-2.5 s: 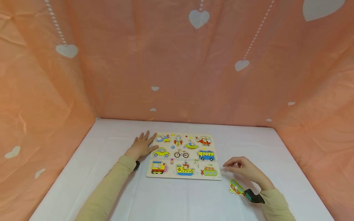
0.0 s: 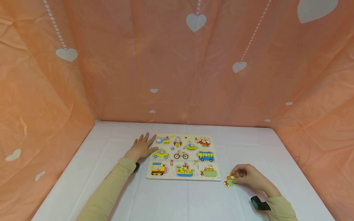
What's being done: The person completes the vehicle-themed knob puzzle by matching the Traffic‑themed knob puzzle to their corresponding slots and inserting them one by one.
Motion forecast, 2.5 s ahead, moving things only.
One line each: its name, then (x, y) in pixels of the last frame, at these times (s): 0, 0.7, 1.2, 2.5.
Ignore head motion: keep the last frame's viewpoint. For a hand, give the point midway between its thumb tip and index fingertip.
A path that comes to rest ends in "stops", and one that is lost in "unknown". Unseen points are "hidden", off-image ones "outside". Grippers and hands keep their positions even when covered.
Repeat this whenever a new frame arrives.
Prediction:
green submarine puzzle piece: (231, 180) (230, 175) (219, 172) hidden
right hand: (230, 180) (229, 174) (218, 170) unknown

